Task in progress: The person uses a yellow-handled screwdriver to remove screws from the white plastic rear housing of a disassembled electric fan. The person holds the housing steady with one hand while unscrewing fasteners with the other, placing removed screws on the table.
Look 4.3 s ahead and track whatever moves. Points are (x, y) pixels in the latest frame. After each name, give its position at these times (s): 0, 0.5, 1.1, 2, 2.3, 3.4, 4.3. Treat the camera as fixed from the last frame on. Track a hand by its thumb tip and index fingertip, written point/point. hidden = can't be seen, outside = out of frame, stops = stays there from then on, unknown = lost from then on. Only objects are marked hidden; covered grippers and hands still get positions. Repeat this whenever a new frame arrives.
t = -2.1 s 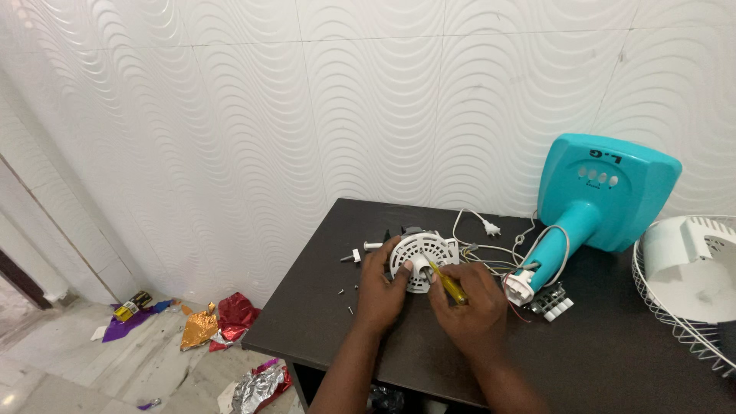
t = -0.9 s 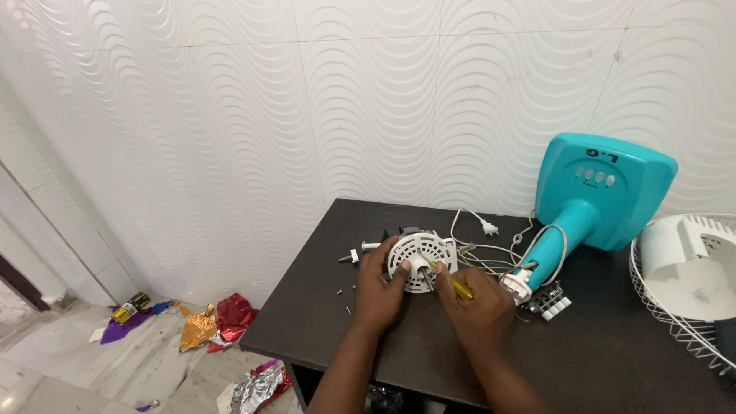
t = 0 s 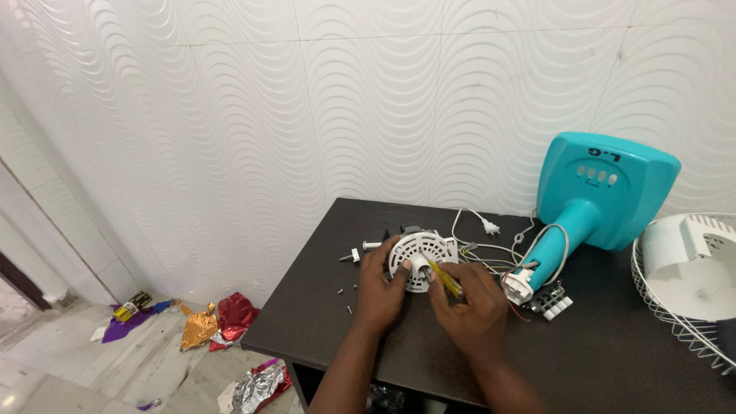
yellow-handled screwdriver: (443, 276) (448, 283) (445, 279) (447, 282) (456, 285) (472, 275) (465, 278)
left hand: (408, 261)/(397, 238) (407, 262)/(398, 238) (407, 263)/(399, 238) (408, 263)/(398, 239) (407, 262)/(396, 239) (408, 264)/(399, 255) (406, 267)/(395, 253)
right hand: (434, 277)/(445, 266) (436, 274)/(453, 289) (438, 280)/(451, 270) (433, 273)/(453, 296) (446, 273)/(459, 291) (458, 261)/(465, 255) (448, 261)/(450, 262)

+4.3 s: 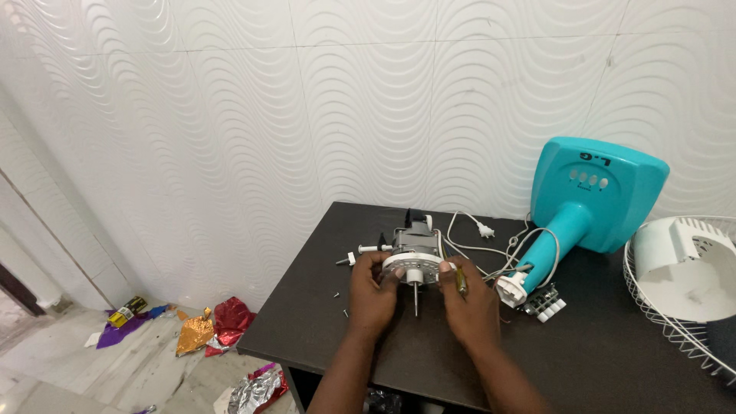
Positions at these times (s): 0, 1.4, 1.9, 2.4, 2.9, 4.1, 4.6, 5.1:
yellow-handled screwdriver: (460, 279) (454, 279) (450, 292) (469, 281) (449, 289) stops
left hand: (401, 269)/(391, 256) (418, 270)/(406, 265) (394, 264)/(392, 257) (429, 274)/(394, 272) (424, 265)/(390, 249) (424, 270)/(399, 244) (414, 263)/(397, 240) (422, 278)/(407, 242)
right hand: (443, 263)/(445, 264) (436, 271)/(443, 277) (428, 278)/(429, 288) (452, 265)/(455, 257) (434, 287)/(435, 275) (434, 293)/(441, 282) (433, 298)/(443, 287) (427, 297)/(439, 284)

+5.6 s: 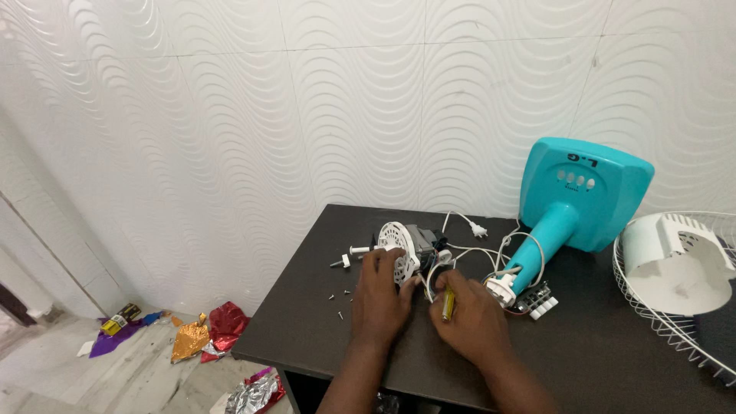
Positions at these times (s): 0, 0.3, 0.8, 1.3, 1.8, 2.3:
yellow-handled screwdriver: (449, 302) (453, 294) (457, 294) (463, 287) (455, 287) (464, 276)
left hand: (415, 281)/(399, 252) (431, 293)/(404, 262) (431, 286)/(404, 256) (402, 278)/(391, 263) (417, 272)/(393, 269) (411, 287)/(383, 244)
right hand: (439, 299)/(443, 283) (433, 304)/(444, 277) (448, 297)/(453, 278) (451, 286)/(459, 266) (428, 300)/(443, 266) (441, 276)/(453, 256)

